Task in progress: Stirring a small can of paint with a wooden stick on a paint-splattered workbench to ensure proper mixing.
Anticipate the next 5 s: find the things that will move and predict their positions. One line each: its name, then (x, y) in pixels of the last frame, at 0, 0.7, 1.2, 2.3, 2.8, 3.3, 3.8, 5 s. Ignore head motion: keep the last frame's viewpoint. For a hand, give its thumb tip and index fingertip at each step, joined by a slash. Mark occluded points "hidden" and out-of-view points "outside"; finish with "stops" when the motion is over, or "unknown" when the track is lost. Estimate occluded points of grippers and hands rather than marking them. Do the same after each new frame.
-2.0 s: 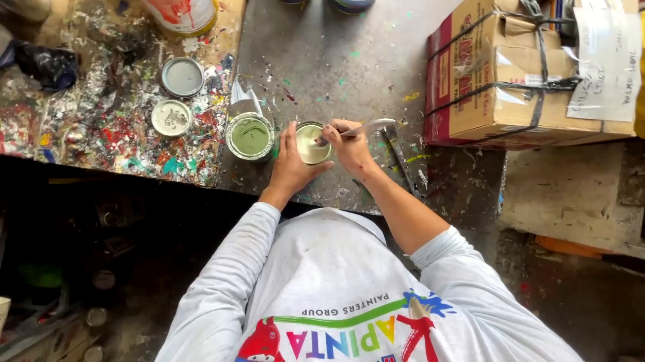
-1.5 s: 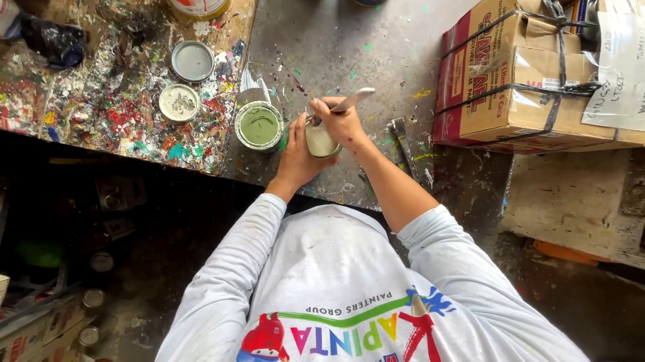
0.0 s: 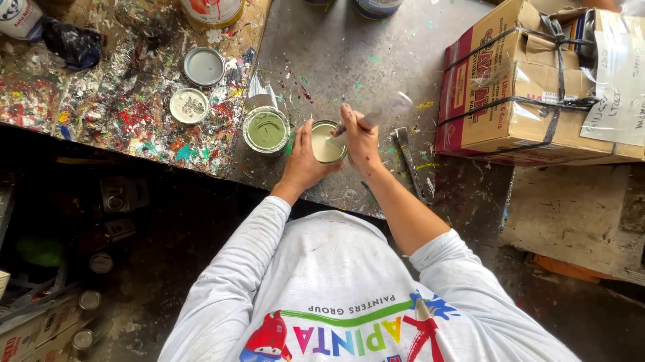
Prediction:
flat metal stirring knife: (369, 119) (343, 118) (363, 146) (372, 121) (352, 128) (345, 106) (371, 127) (351, 115)
right hand: (341, 106)/(341, 129) (316, 114)/(320, 135) (328, 133)/(338, 155) (348, 108)/(345, 129) (313, 123)/(320, 139) (320, 102)/(323, 123) (342, 117)/(342, 137) (323, 110)/(329, 132)

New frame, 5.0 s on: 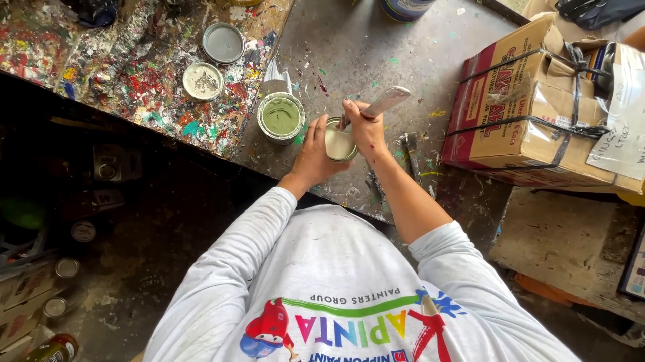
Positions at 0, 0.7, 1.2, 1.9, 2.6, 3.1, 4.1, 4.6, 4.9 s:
flat metal stirring knife: (371, 110) (376, 136) (368, 115) (388, 147) (365, 129) (377, 150) (381, 148) (361, 126) (374, 137)
right hand: (344, 100)/(347, 124) (339, 122)/(342, 141) (337, 105)/(340, 127) (350, 133)/(355, 154) (330, 120)/(337, 137) (339, 139)/(346, 157) (343, 139)/(350, 157) (321, 123)/(331, 140) (334, 130)/(341, 148)

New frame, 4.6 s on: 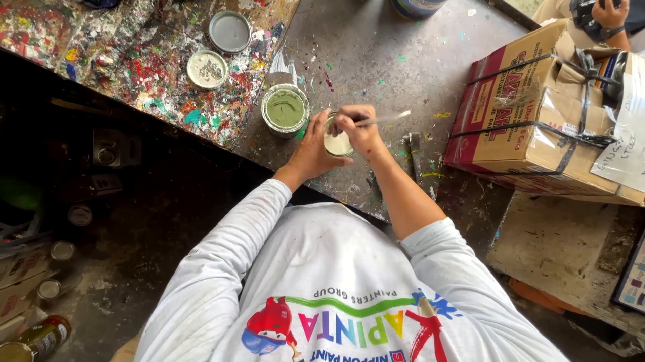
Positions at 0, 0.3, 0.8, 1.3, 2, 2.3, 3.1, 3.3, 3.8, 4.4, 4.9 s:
flat metal stirring knife: (369, 122) (381, 134) (385, 133) (377, 133) (371, 126) (374, 133) (369, 121) (375, 126) (394, 139) (367, 129) (398, 131)
right hand: (328, 117)/(337, 135) (341, 124)/(347, 143) (345, 123)/(351, 142) (339, 123)/(345, 140) (332, 118)/(340, 138) (336, 128)/(346, 145) (333, 111)/(343, 131) (336, 115)/(347, 135) (353, 127)/(357, 148) (328, 125)/(340, 140) (361, 119)/(365, 139)

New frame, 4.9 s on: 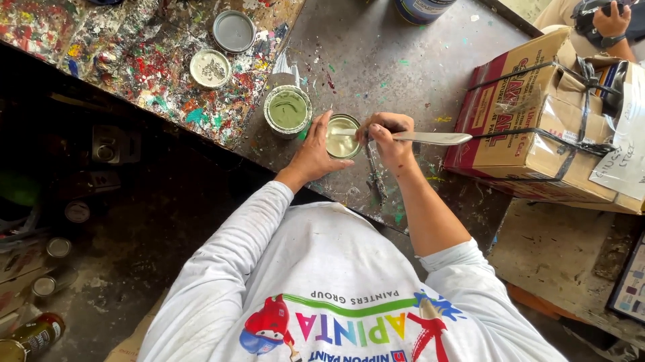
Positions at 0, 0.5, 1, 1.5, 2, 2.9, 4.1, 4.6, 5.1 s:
flat metal stirring knife: (401, 136) (375, 128) (393, 145) (374, 121) (377, 135) (366, 124) (375, 121) (383, 135) (380, 131)
right hand: (364, 124)/(367, 143) (338, 119)/(344, 134) (353, 132)/(356, 150) (337, 108)/(344, 127) (338, 125)/(348, 145) (329, 115)/(334, 130) (341, 114)/(344, 128) (344, 131)/(349, 145) (336, 123)/(343, 139)

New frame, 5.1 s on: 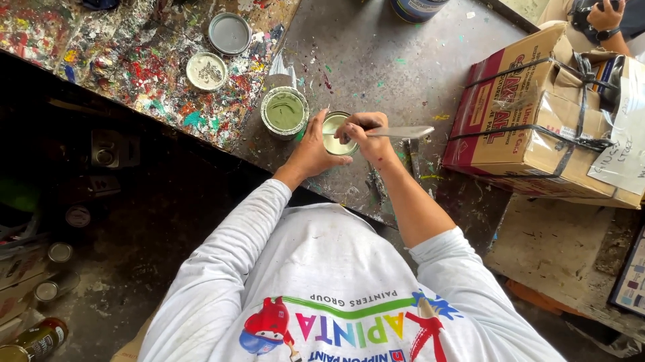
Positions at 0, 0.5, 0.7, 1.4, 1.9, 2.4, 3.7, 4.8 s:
flat metal stirring knife: (379, 132) (372, 125) (375, 131) (374, 125) (375, 138) (371, 145) (378, 141) (376, 130)

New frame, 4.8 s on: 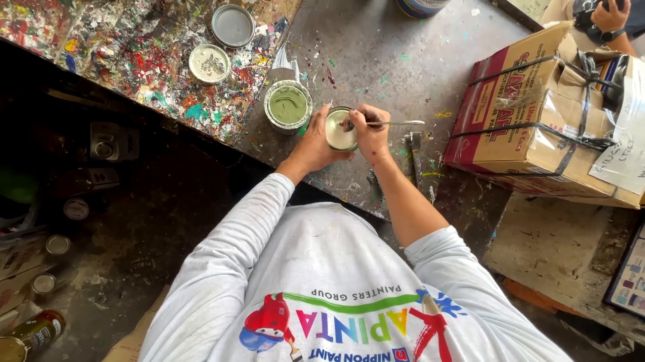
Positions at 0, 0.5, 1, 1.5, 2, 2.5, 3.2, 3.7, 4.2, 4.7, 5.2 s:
flat metal stirring knife: (380, 124) (397, 141) (381, 112) (380, 135) (387, 125) (380, 109) (398, 132) (366, 113) (381, 100) (404, 128) (355, 103)
right hand: (345, 109)/(348, 126) (355, 120)/(357, 140) (346, 100)/(348, 119) (343, 121)/(347, 140) (341, 111)/(352, 131) (350, 94)/(352, 117) (368, 110)/(361, 133) (336, 100)/(342, 120) (363, 85)/(356, 112) (385, 107)/(373, 133) (338, 93)/(342, 113)

